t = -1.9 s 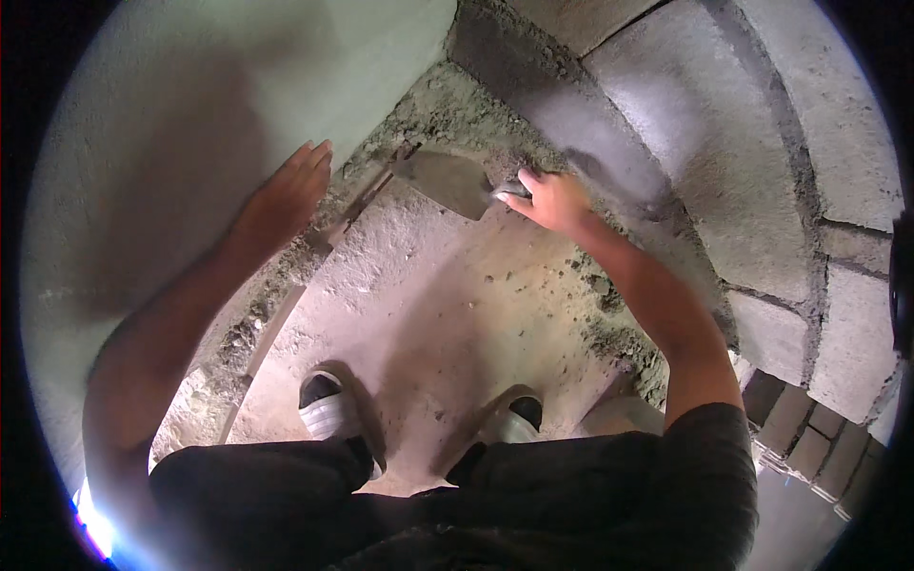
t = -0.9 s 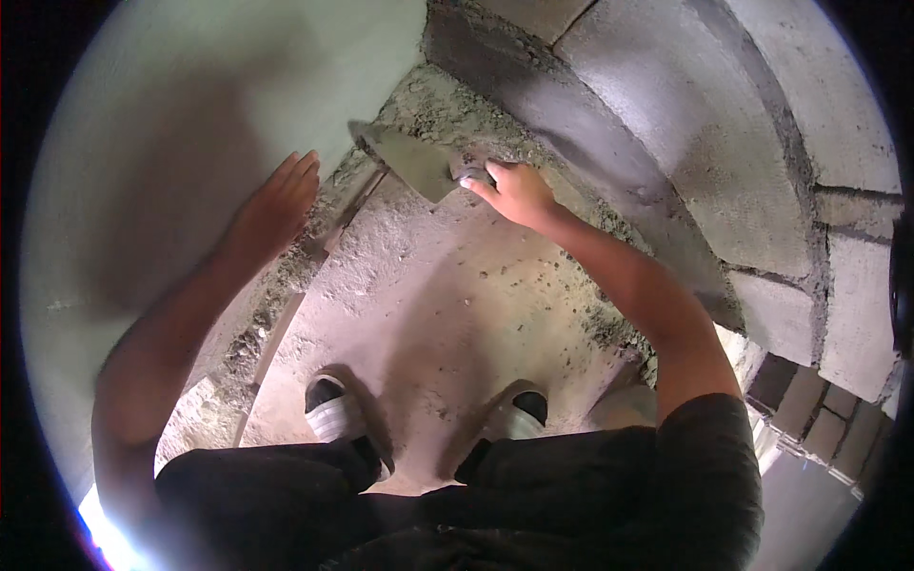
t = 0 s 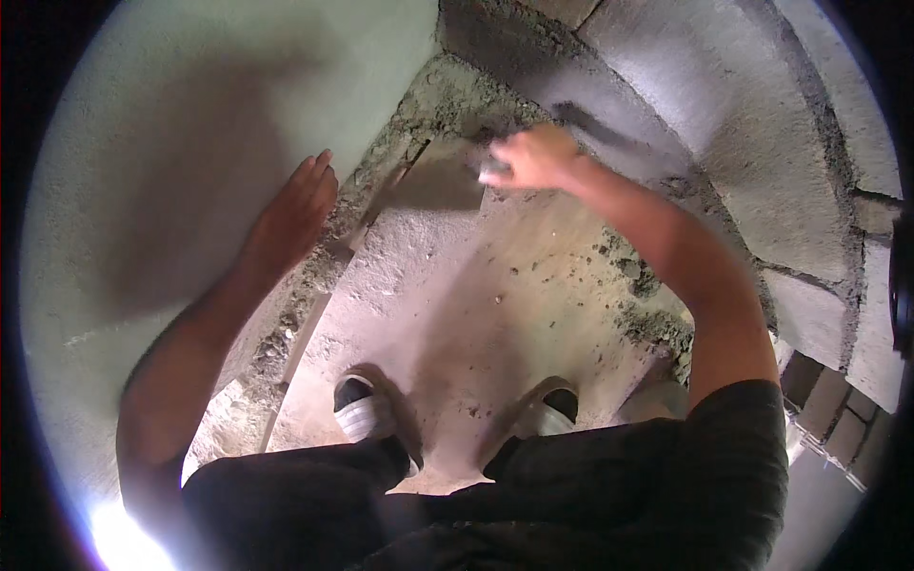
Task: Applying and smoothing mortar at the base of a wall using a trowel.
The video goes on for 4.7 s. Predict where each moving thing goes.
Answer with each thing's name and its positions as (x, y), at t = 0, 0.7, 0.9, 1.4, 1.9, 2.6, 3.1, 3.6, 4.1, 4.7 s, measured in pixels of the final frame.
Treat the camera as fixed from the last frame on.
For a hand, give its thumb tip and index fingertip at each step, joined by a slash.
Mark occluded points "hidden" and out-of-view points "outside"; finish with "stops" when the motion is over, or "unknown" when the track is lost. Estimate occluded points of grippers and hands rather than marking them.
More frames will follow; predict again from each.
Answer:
steel trowel with black and yellow handle: (450, 177) (456, 161) (452, 183) (467, 167) (461, 156) (458, 155) (457, 183) (454, 175) (462, 144) (511, 148)
right hand: (492, 165)/(515, 145) (500, 163)/(522, 141) (500, 169)/(520, 148) (506, 177)/(528, 153) (501, 169)/(520, 144) (496, 168)/(520, 149) (498, 183)/(524, 161) (498, 177)/(517, 149) (508, 150)/(527, 128) (550, 175)/(578, 173)

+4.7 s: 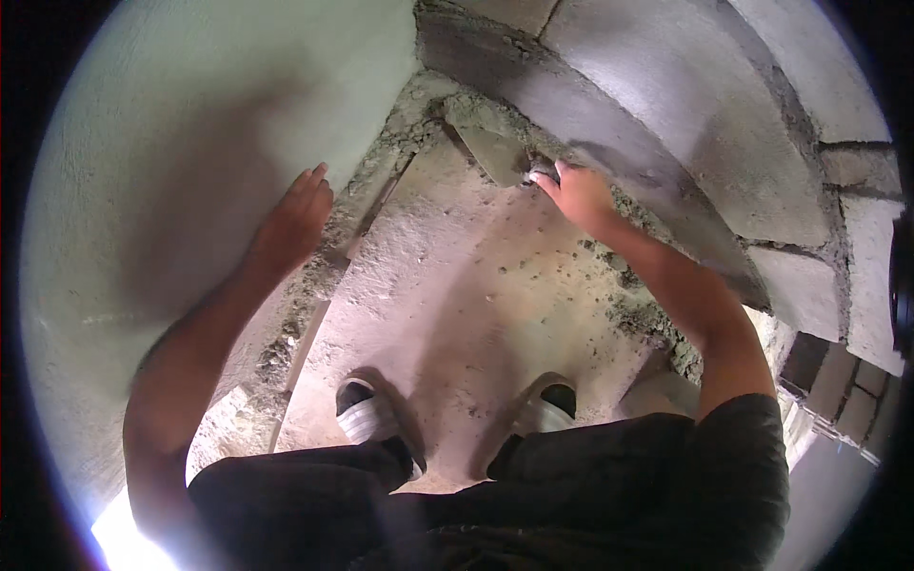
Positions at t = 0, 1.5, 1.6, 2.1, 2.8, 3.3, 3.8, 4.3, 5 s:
steel trowel with black and yellow handle: (500, 157) (496, 271) (499, 274) (494, 266) (494, 266) (494, 266) (494, 266) (494, 266) (520, 267)
flat rounded mortar chunk: hidden (610, 173) (610, 173) (580, 217) (718, 506) hidden hidden hidden hidden
dark mortar slab piece: hidden (644, 271) (644, 271) (644, 271) (644, 271) (636, 257) (671, 338) hidden hidden
left hand: (315, 211)/(323, 190) (374, 251)/(389, 217) (372, 261)/(388, 228) (378, 256)/(396, 229) (657, 407)/(669, 393) (511, 338)/(522, 325) (583, 322)/(590, 308) (505, 279)/(514, 257) (388, 330)/(392, 314)
right hand: (532, 177)/(560, 174) (541, 306)/(557, 307) (540, 297)/(560, 286) (590, 189)/(597, 216) (733, 501)/(740, 501) (616, 269)/(641, 250) (656, 368)/(666, 347) (717, 465)/(731, 453) (551, 307)/(560, 292)

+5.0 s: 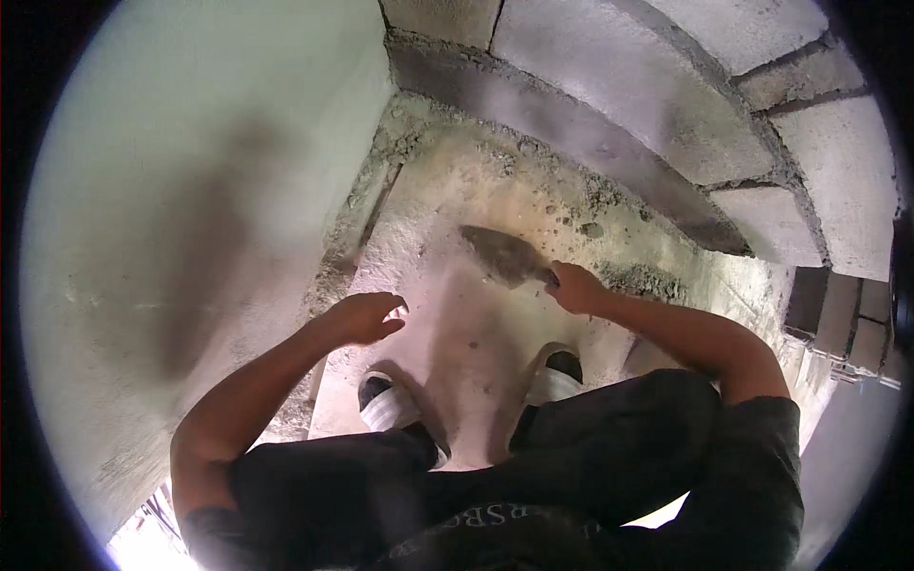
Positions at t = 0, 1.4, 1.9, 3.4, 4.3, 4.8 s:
steel trowel with black and yellow handle: (514, 258) (455, 200) (448, 180) (505, 145) (466, 147) (466, 119)
left hand: (401, 319)/(402, 306) (345, 247)/(347, 232) (329, 265)/(333, 252) (305, 225)/(306, 200) (243, 191)/(240, 171) (249, 192)/(241, 170)
right hand: (544, 284)/(550, 270) (482, 199)/(501, 192) (474, 173)/(494, 190) (502, 196)/(523, 199) (426, 177)/(432, 181) (439, 162)/(451, 171)

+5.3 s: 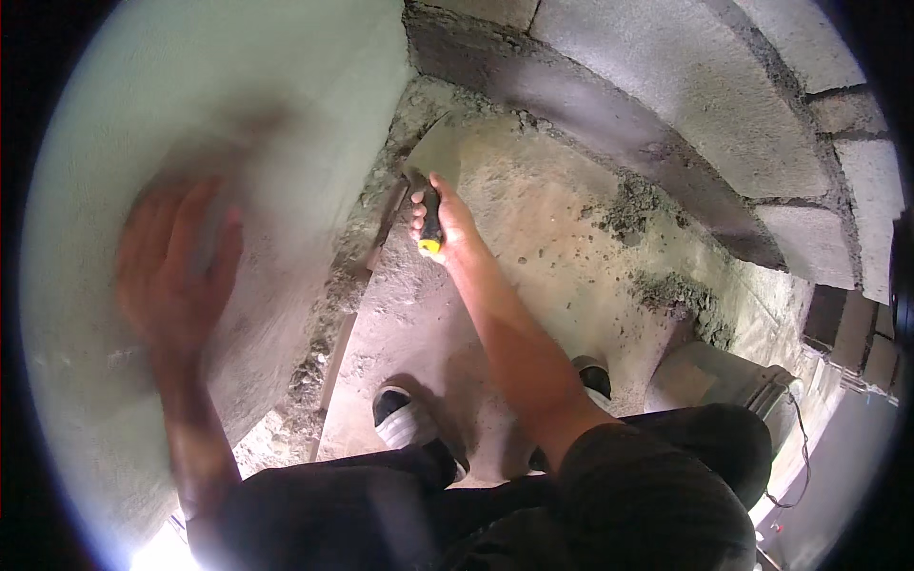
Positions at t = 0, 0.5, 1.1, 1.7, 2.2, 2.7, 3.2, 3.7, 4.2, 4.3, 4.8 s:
steel trowel with black and yellow handle: (428, 168) (457, 167) (491, 173) (493, 168) (487, 169) (478, 172) (488, 173) (476, 158) (490, 174) (480, 158) (498, 155)
left hand: (219, 208)/(208, 179) (232, 200)/(218, 181) (235, 195)/(220, 177) (218, 202)/(209, 176) (221, 205)/(212, 178) (228, 202)/(216, 176) (223, 209)/(215, 180) stops
right hand: (434, 172)/(421, 197) (472, 176)/(474, 201) (511, 168)/(519, 191) (513, 175)/(517, 194) (508, 173)/(509, 198) (496, 180)/(496, 202) (500, 172)/(501, 199) (493, 151)/(498, 174) (508, 165)/(517, 190) (496, 157)/(505, 177) (518, 159)/(530, 181)

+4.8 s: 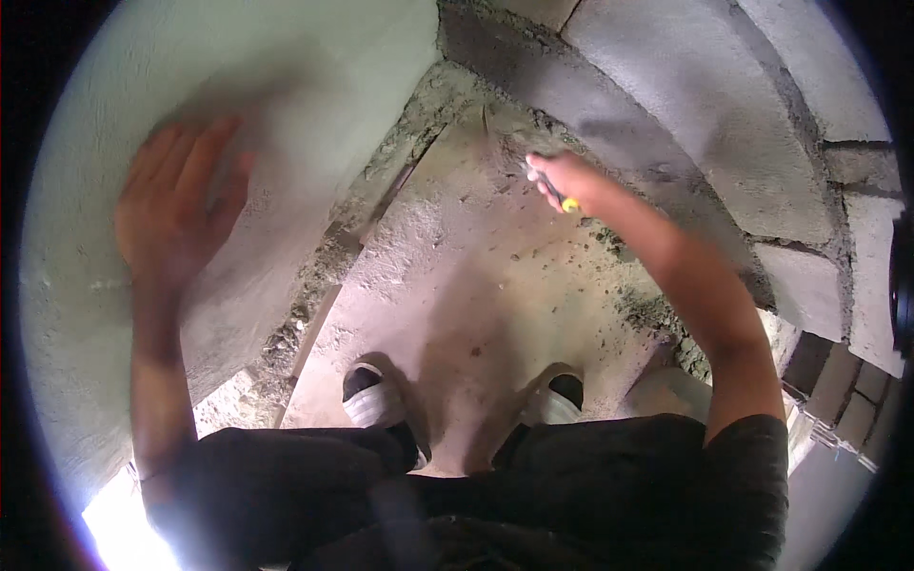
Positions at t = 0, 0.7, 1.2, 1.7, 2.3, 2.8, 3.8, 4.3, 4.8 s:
steel trowel with black and yellow handle: (510, 148) (515, 159) (524, 159) (507, 150) (511, 164) (511, 159) (541, 169) (503, 153) (476, 247)
right hand: (529, 156)/(538, 180) (535, 163)/(540, 188) (538, 159)/(543, 186) (527, 156)/(538, 180) (534, 170)/(537, 196) (522, 157)/(530, 188) (561, 192)/(545, 211) (528, 181)/(510, 197) (501, 282)/(497, 294)

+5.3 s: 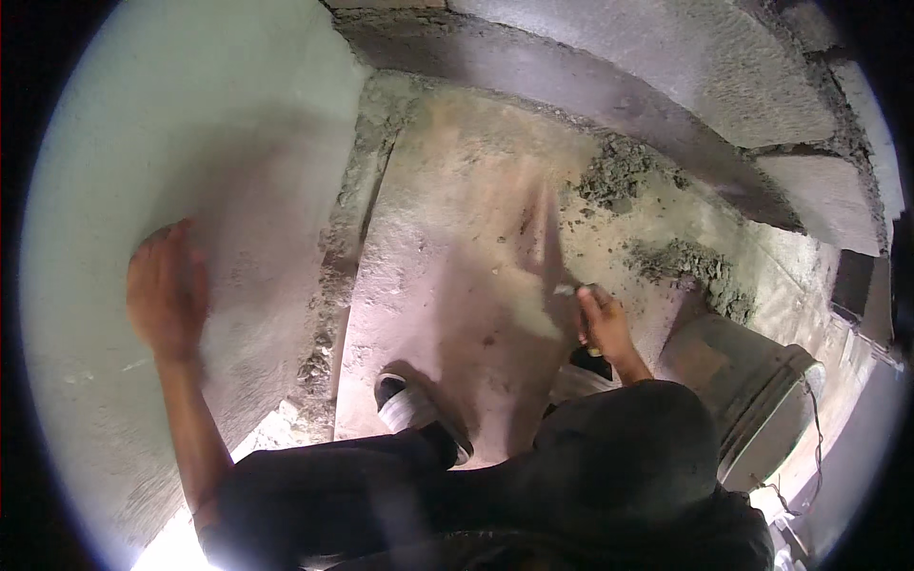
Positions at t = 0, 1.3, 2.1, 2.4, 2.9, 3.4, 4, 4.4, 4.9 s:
steel trowel with black and yellow handle: (551, 250) (590, 236) (619, 228) (554, 177) (596, 205) (631, 228) (634, 231) (655, 240) (674, 251)
left hand: (191, 245)/(184, 216) (186, 242)/(182, 214) (185, 240)/(183, 214) (189, 240)/(188, 216) (274, 246)/(280, 228) (304, 260)/(313, 246) (319, 261)/(326, 248) (333, 266)/(342, 254) (333, 264)/(343, 253)
right hand: (576, 288)/(569, 298) (597, 271)/(589, 288) (620, 262)/(602, 276) (584, 214)/(575, 235) (605, 245)/(583, 261) (626, 261)/(598, 273) (626, 264)/(601, 280) (643, 266)/(614, 273) (664, 271)/(638, 272)

